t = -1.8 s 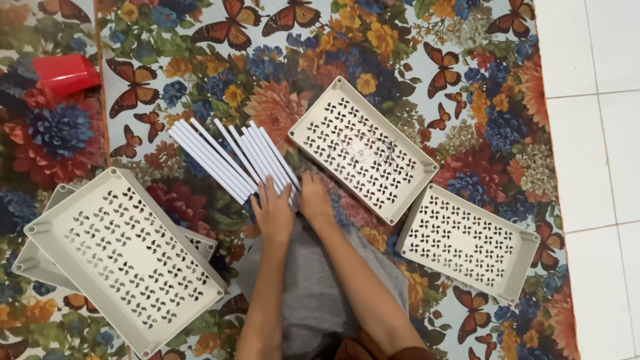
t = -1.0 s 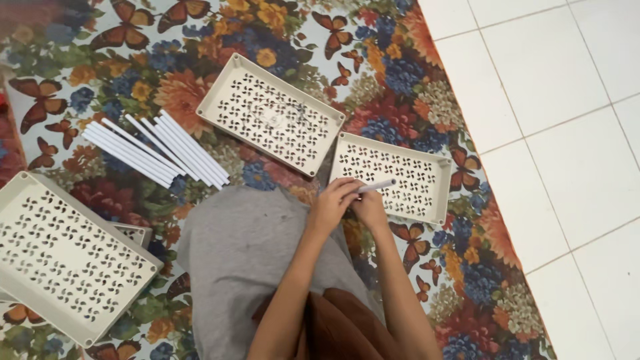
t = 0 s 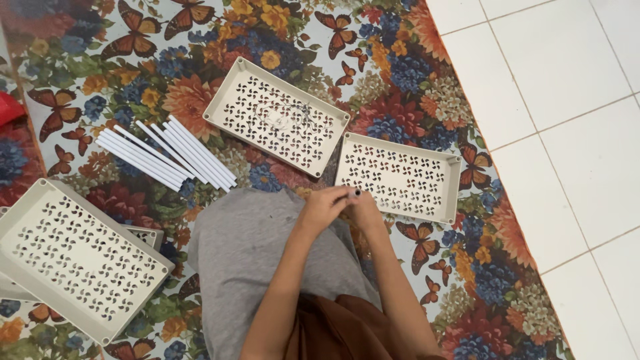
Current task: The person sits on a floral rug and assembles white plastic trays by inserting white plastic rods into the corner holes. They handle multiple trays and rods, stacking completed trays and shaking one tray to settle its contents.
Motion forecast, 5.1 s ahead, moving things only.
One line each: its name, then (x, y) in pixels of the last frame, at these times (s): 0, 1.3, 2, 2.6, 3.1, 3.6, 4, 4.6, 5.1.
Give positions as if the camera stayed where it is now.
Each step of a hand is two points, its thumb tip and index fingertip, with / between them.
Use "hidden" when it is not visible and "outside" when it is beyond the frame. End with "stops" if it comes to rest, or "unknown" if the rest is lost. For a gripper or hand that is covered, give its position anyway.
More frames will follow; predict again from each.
white perforated plastic tray: (399, 178) (415, 183) (391, 143) stops
white plastic rod: (352, 194) (392, 223) (428, 210) (444, 208) stops
white plastic rod: hidden hidden hidden hidden (215, 153) (238, 143) (367, 179) (376, 183) (374, 190)
left hand: (351, 200)/(354, 191) (343, 189)/(348, 182) (347, 201)/(357, 194) (269, 173)/(265, 159) (226, 187)/(224, 173) (246, 167)/(241, 156) (357, 192)/(358, 179) (359, 196)/(360, 186) (360, 194)/(361, 185)
right hand: (344, 206)/(345, 201) (360, 204)/(367, 188) (378, 209)/(374, 203) (306, 184)/(304, 175) (238, 170)/(236, 164) (266, 174)/(267, 161) (359, 192)/(364, 167) (374, 180)/(373, 181) (370, 186)/(369, 185)

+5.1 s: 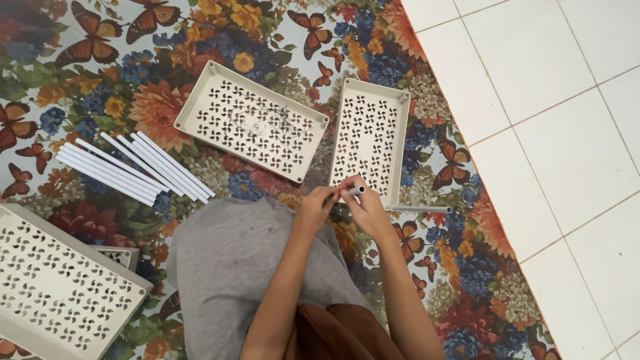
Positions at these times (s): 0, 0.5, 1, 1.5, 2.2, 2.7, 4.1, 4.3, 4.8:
white perforated plastic tray: (370, 143) (371, 141) (373, 143) (370, 142) (372, 151) (377, 155) (366, 157) (367, 158) (361, 146)
white plastic rod: (422, 209) (422, 209) (422, 209) (422, 209) (376, 222) (363, 214) (349, 70) (365, 68) (379, 54)
white plastic rod: (349, 192) (360, 192) (353, 203) (342, 192) (315, 164) (317, 142) (423, 77) (438, 88) (446, 92)
left hand: (335, 196)/(336, 187) (340, 200)/(339, 191) (338, 203)/(335, 199) (332, 196)/(329, 190) (328, 197)/(328, 179) (353, 217)/(353, 211) (329, 213)/(335, 198) (321, 211)/(327, 191) (290, 187)/(275, 167)
right hand: (343, 190)/(343, 188) (357, 181)/(356, 193) (345, 196)/(351, 210) (363, 211)/(373, 202) (354, 220)/(359, 216) (374, 200)/(372, 195) (393, 207)/(399, 197) (379, 218)/(385, 208) (356, 203)/(367, 192)

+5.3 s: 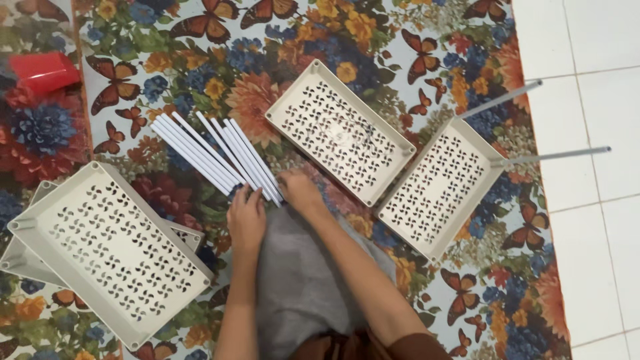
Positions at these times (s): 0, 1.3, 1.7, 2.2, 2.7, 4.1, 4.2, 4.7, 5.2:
white perforated plastic tray: (440, 189) (440, 189) (455, 180) (455, 179) (457, 177) (448, 192) stops
white plastic rod: (257, 158) (418, 206) (413, 204) (411, 213) (411, 207) (418, 219) stops
white plastic rod: hidden hidden hidden hidden hidden (252, 150) (252, 150) (253, 154) (278, 183)
left hand: (260, 202)/(259, 190) (393, 214)/(392, 204) (389, 208)/(390, 197) (392, 213)/(390, 205) (393, 211)/(390, 202) (258, 198)/(255, 188) (261, 197)/(259, 189) (261, 194)/(260, 185) (291, 209)/(284, 193)
right hand: (280, 185)/(279, 176) (416, 202)/(421, 192) (409, 202)/(412, 193) (403, 213)/(401, 207) (402, 208)/(402, 204) (269, 179)/(271, 169) (274, 175)/(274, 166) (277, 181)/(278, 172) (309, 221)/(311, 204)

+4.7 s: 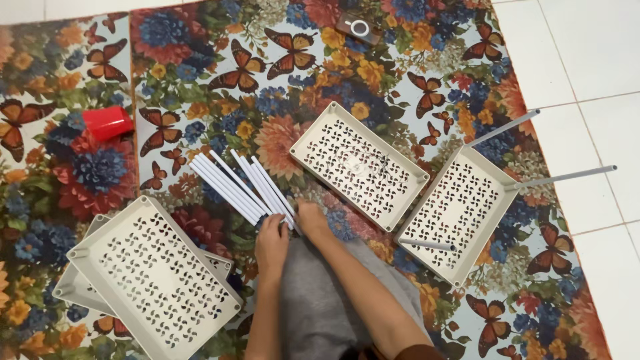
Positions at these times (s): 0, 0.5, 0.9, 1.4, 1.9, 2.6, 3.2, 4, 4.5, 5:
white perforated plastic tray: (458, 215) (458, 215) (458, 215) (442, 194) (447, 193) (471, 251) stops
white perforated tray with black scribbles: (359, 166) (359, 166) (359, 166) (359, 166) (359, 166) (359, 166) (359, 153) (368, 165) (586, 233) (556, 190)
white plastic rod: (275, 188) (301, 211) (501, 283) (487, 274) (475, 274) (493, 279) stops
left hand: (284, 224)/(282, 216) (312, 235)/(305, 221) (454, 279)/(455, 267) (426, 266)/(432, 257) (425, 267)/(433, 260) (416, 263)/(423, 256) (343, 211)/(344, 205) (339, 227)/(307, 209) (454, 232)/(449, 201) (407, 200)/(408, 187)
right hand: (297, 213)/(298, 204) (330, 246)/(331, 230) (473, 278)/(470, 266) (486, 276)/(482, 268) (466, 274)/(462, 267) (439, 271)/(454, 269) (365, 213)/(366, 197) (369, 266)/(373, 242) (567, 293)/(567, 264) (538, 253)/(544, 238)

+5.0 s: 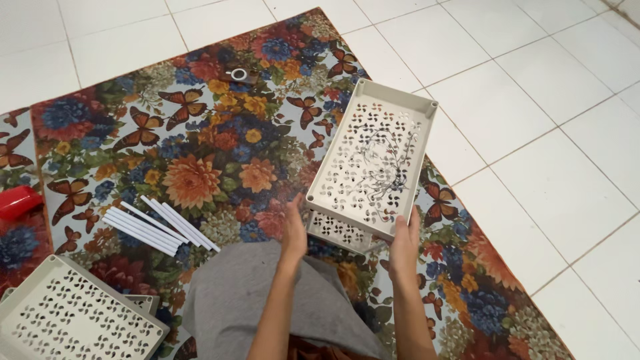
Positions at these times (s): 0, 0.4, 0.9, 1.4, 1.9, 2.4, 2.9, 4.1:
white perforated plastic tray: (342, 228) (342, 228) (342, 228) (342, 228) (345, 230) (334, 225) (320, 219) (272, 218)
white perforated tray with black scribbles: (372, 158) (372, 157) (371, 158) (367, 154) (365, 156) (355, 164) (333, 170) (293, 175)
left hand: (290, 205)/(299, 195) (291, 206)/(309, 194) (318, 204)/(315, 193) (316, 206)/(308, 195) (317, 203)/(301, 198) (313, 226)/(295, 209) (261, 190)/(234, 183) (343, 249)/(338, 234)
right hand: (402, 215)/(409, 203) (403, 214)/(410, 200) (403, 220)/(407, 209) (401, 234)/(390, 227) (402, 231)/(392, 226) (389, 217)/(365, 217) (424, 228)/(410, 216) (370, 239)/(361, 230)

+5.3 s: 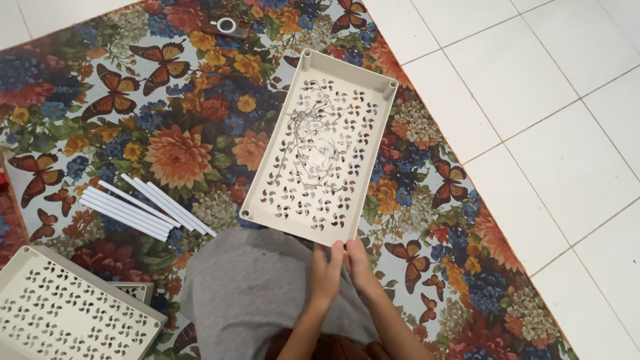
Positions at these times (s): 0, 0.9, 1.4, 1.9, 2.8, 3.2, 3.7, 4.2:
white perforated tray with black scribbles: (320, 148) (326, 154) (336, 145) (286, 159) (287, 176) (302, 168) (328, 151) (329, 155)
left hand: (337, 243)/(331, 228) (342, 244)/(335, 222) (253, 191)/(248, 181) (353, 235)/(341, 218) (354, 257)/(349, 240) (332, 259)/(318, 227) (267, 226)/(254, 220) (341, 251)/(332, 230)
right hand: (353, 239)/(339, 225) (372, 221)/(357, 199) (436, 170)/(430, 161) (370, 231)/(364, 216) (372, 239)/(354, 226) (430, 205)/(405, 181) (373, 237)/(363, 225) (355, 243)/(343, 224)

